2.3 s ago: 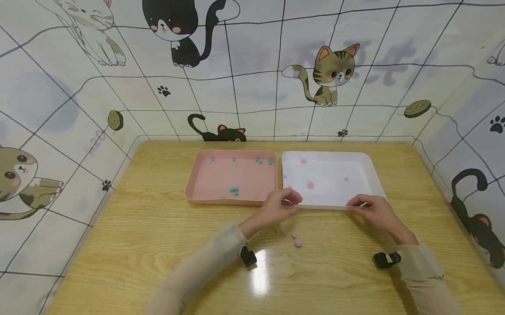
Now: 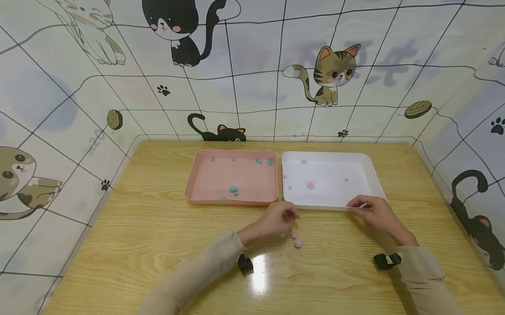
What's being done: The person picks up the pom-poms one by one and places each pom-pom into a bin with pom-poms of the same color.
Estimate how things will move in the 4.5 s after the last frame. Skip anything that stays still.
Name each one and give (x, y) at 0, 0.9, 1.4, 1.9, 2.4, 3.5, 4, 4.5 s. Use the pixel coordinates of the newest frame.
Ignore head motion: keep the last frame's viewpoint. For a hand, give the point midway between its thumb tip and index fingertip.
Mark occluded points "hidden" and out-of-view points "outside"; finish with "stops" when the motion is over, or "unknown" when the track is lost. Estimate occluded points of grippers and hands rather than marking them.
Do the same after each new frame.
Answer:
small pink pom-pom: hidden (305, 184) (308, 172) (312, 166) (346, 199) stops
left hand: (296, 221) (310, 183) (314, 168) (316, 162) (316, 161) (310, 187) (306, 206) (304, 221)

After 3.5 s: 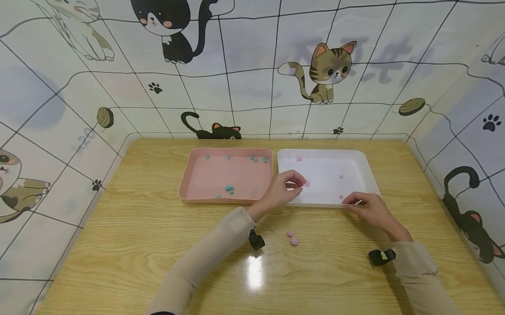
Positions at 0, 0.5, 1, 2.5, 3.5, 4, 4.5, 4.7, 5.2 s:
medium pink pom-pom: (290, 234) (290, 234) (290, 234) (291, 231) (298, 201) (301, 184) (302, 173) (303, 171) (292, 192)
left hand: (306, 186) (303, 205) (300, 220) (297, 230) (304, 198) (306, 181) (306, 171) stops

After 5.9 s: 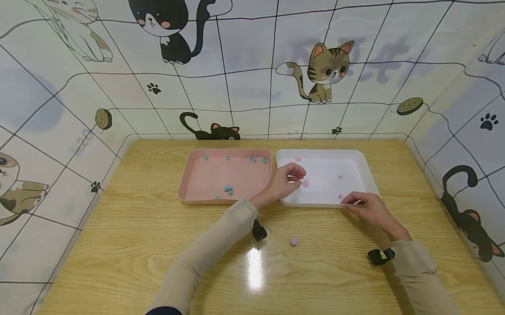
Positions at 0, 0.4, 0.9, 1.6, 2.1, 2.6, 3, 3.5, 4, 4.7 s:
large pink pom-pom: (294, 242) (294, 242) (294, 242) (294, 242) (295, 238) (296, 234) (301, 217) (305, 197) (307, 179) (305, 182)
left hand: (306, 178) (306, 188) (307, 205) (306, 230) (304, 238) (304, 233) (309, 216) (312, 195) (314, 176) (314, 162)

